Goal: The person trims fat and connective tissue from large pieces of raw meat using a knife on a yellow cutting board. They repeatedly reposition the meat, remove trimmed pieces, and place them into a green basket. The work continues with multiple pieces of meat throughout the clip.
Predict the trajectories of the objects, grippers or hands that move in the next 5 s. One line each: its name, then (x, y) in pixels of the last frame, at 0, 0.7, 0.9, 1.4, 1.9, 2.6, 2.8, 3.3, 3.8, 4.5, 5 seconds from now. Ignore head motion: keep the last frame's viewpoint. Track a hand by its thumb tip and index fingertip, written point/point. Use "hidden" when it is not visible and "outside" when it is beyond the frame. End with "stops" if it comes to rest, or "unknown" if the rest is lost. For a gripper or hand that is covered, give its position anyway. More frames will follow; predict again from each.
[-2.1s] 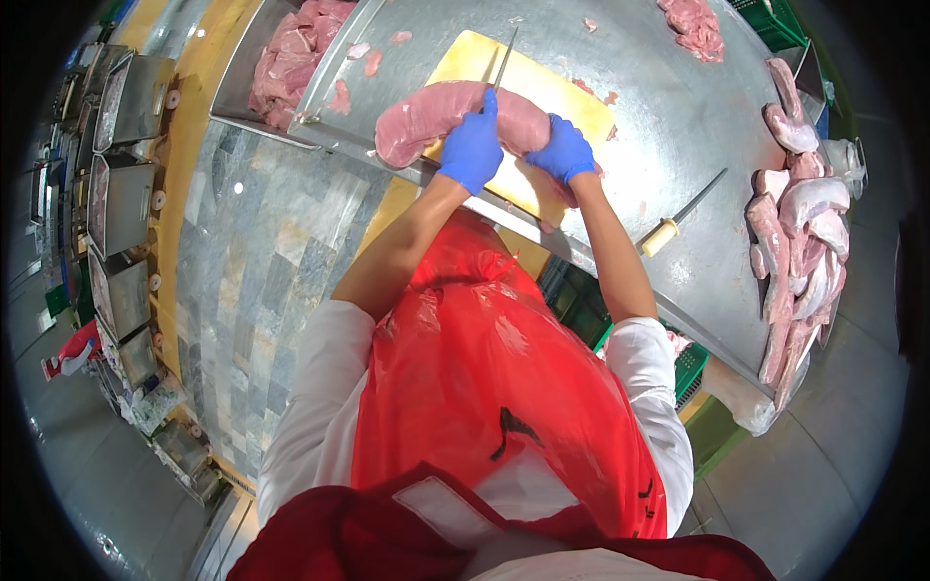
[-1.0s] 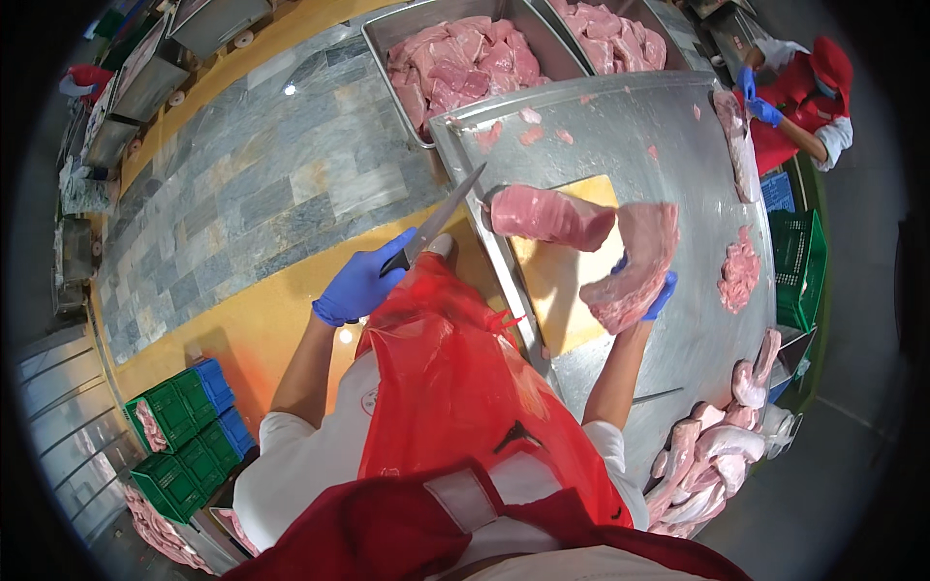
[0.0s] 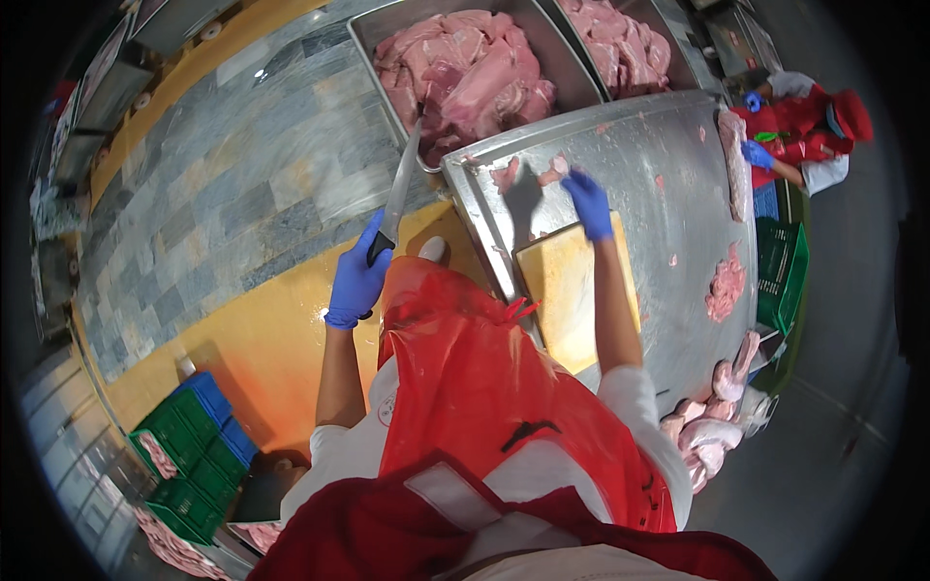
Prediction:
large black-handled knife: (398, 192) (521, 212) (611, 315) (633, 223) (625, 291) (608, 372) (659, 232) (643, 231) (596, 265) (577, 260) (535, 230)
honing steel with cream handle: hidden (635, 406) (646, 411) (693, 423) (675, 406) (662, 397) (662, 406) (633, 426) (640, 431) stops
long whole pork loin: (706, 434) (706, 434) (706, 434) (706, 434) (706, 434) (706, 434) (706, 434) (706, 434) (714, 430) (710, 415) (680, 349)
left hand: (388, 251)/(382, 210) (528, 226)/(522, 223) (584, 312)/(584, 307) (617, 242)/(611, 234) (635, 208)/(631, 204) (636, 325)/(636, 321) (650, 257)/(648, 257) (604, 251)/(594, 245) (563, 297)/(552, 297) (553, 301)/(541, 300) (517, 284)/(502, 292)
right hand: (574, 182)/(576, 173) (584, 399)/(583, 409) (599, 394)/(594, 394) (614, 441)/(617, 430) (609, 417)/(610, 413) (597, 419)/(597, 411) (601, 427)/(601, 422) (585, 449)/(587, 441) (679, 425)/(688, 440) (700, 417)/(699, 409) (671, 368)/(670, 356)

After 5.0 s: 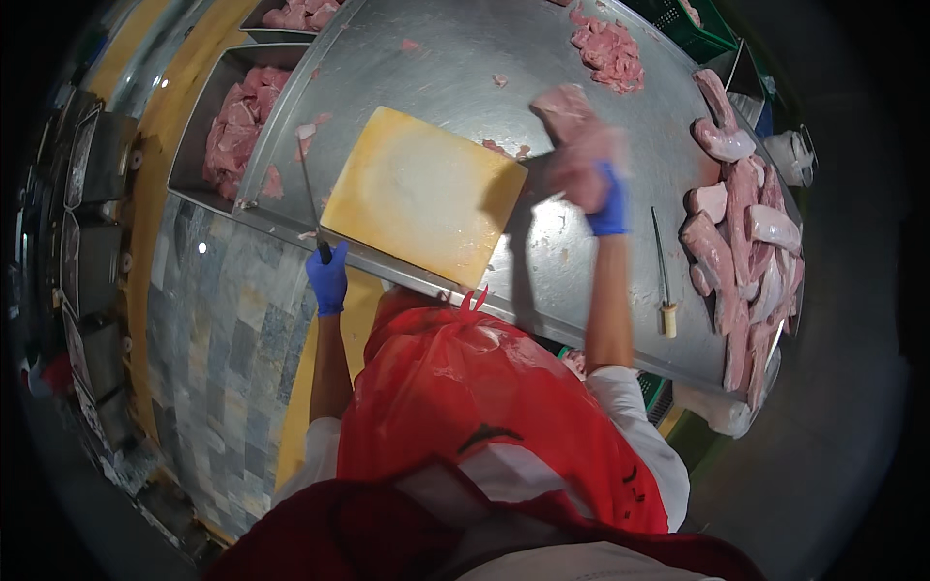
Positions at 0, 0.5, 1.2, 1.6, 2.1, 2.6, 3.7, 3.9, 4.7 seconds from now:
large black-handled knife: (311, 196) (305, 162) (317, 155) (310, 162) (377, 140) (385, 123) (352, 170) (351, 190) (353, 196)
long whole pork loin: (581, 145) (322, 147) (345, 113) (343, 114) (422, 151) (406, 172) (360, 235) stops
left hand: (343, 244)/(336, 261) (322, 206)/(307, 212) (361, 215)/(330, 205) (352, 218)/(330, 207) (350, 208)/(346, 185) (350, 176)/(345, 161) (347, 188)/(347, 191) (342, 228)/(343, 229) (350, 233)/(349, 233)
right hand: (593, 174)/(580, 162) (420, 183)/(433, 157) (364, 74)/(387, 67) (351, 102)/(356, 84) (503, 182)/(509, 139) (472, 253)/(508, 209) (409, 289)/(411, 280) (430, 308)/(432, 300) (396, 282)/(396, 271)

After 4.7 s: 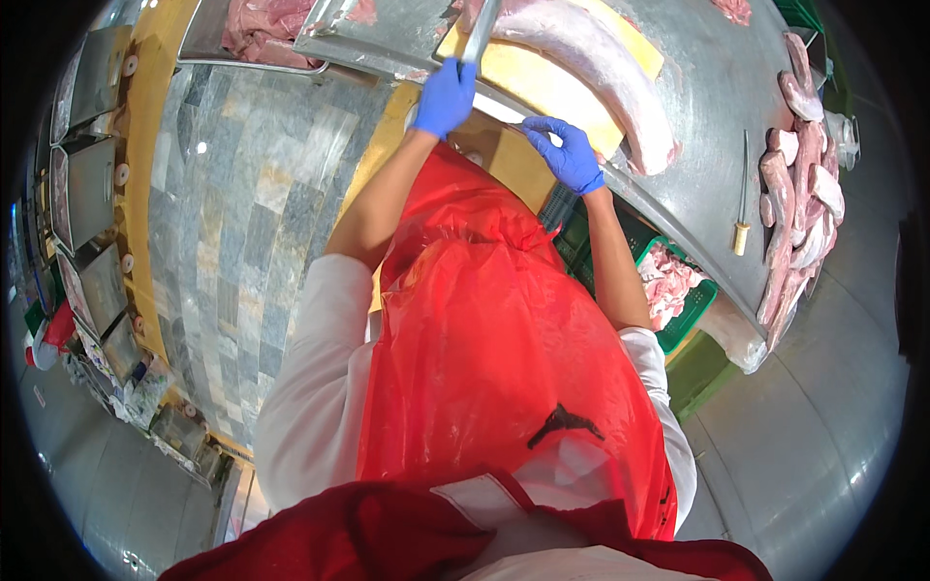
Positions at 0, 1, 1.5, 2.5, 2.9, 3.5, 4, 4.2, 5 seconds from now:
large black-handled knife: (481, 32) (477, 59) (493, 76) (495, 34) outside (496, 10) (520, 14) (506, 41) (518, 54)
left hand: (472, 71)/(463, 75) (481, 56)/(473, 65) (498, 84)/(484, 90) (508, 22)/(507, 40) outside/(430, 18) (476, 33)/(463, 44) (518, 27)/(500, 32) (503, 64)/(484, 70) (516, 69)/(497, 75)
right hand: (535, 134)/(531, 123) (518, 18)/(523, 21) (535, 21)/(536, 22) (547, 18)/(549, 12) (506, 11)/outside (530, 20)/(547, 40) (542, 23)/(551, 39) (535, 16)/(549, 42) (567, 9)/(575, 40)

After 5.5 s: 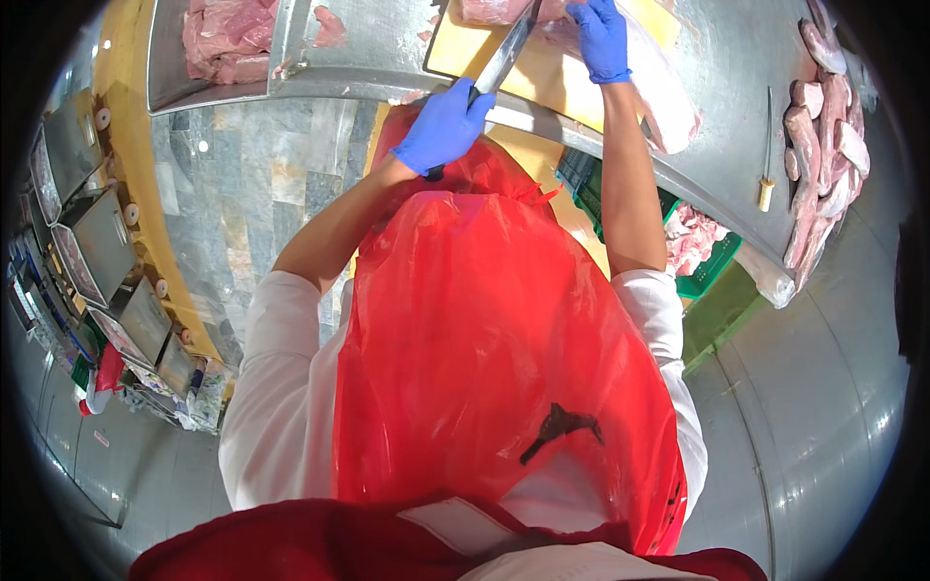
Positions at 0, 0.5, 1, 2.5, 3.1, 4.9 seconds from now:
large black-handled knife: (503, 61) (508, 54) (537, 59) (570, 79) (587, 96) (655, 130)
long strip of fat and membrane: hidden hidden (585, 18) (646, 63) (664, 95) hidden
left hand: (490, 99)/(476, 105) (503, 83)/(487, 91) (538, 76)/(517, 82) (569, 94)/(547, 90) (589, 114)/(566, 114) (656, 149)/(635, 146)
right hand: outside outside outside (714, 27)/(722, 43) (762, 67)/(769, 81) unknown

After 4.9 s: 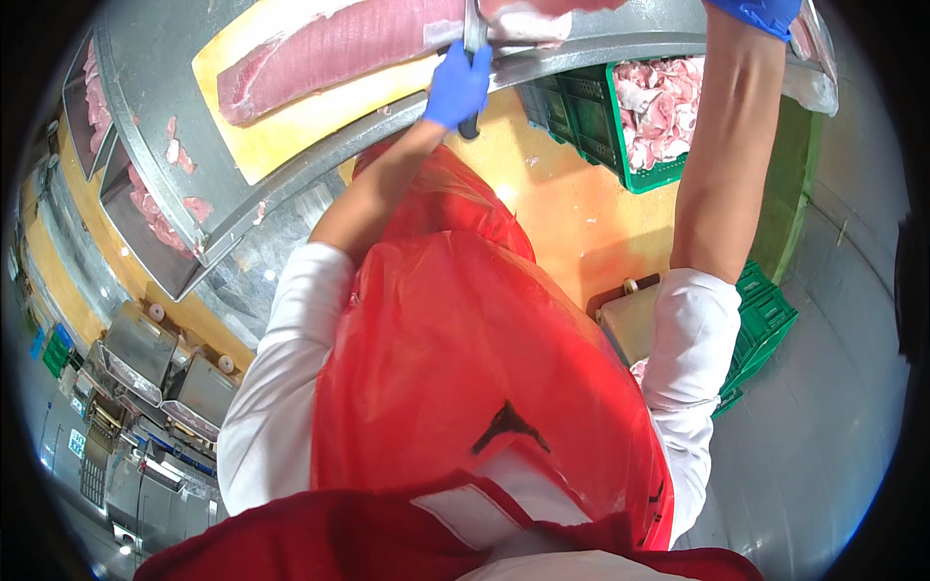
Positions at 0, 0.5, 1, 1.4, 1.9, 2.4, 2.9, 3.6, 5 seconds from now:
large black-handled knife: (474, 32) (508, 33) (539, 54) (619, 130) (359, 76) (438, 16) (421, 11) (368, 117) (452, 3)
long strip of fat and membrane: hidden hidden (751, 3) (801, 68) (666, 101) stops
left hand: (489, 47)/(478, 63) (516, 60)/(502, 64) (548, 69)/(535, 69) (601, 155)/(584, 158) (356, 137)/(348, 142) (422, 56)/(413, 57) (415, 37)/(400, 40) (388, 158)/(395, 163) (450, 37)/(433, 41)

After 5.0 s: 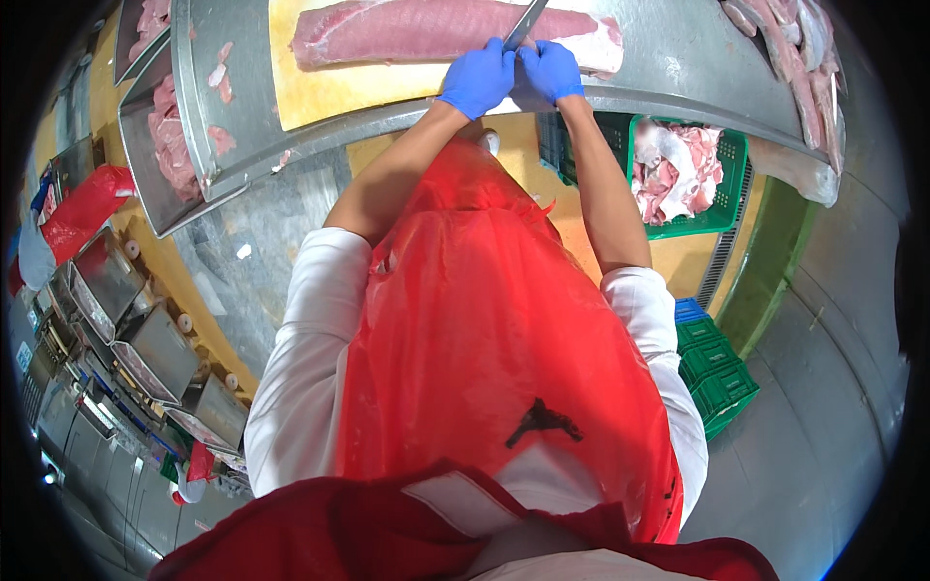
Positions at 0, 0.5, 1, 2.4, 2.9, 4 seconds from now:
large black-handled knife: (523, 26) (507, 65) (508, 42) (427, 65) (287, 55) (239, 69)
left hand: (511, 55)/(495, 55) (500, 104)/(488, 101) (508, 59)/(494, 62) (449, 109)/(453, 112) (331, 66)/(320, 77) (253, 93)/(262, 98)
right hand: (521, 48)/(528, 58) (566, 54)/(563, 61) (564, 48)/(566, 53) (727, 178)/(726, 171) (465, 56)/outside (451, 45)/outside

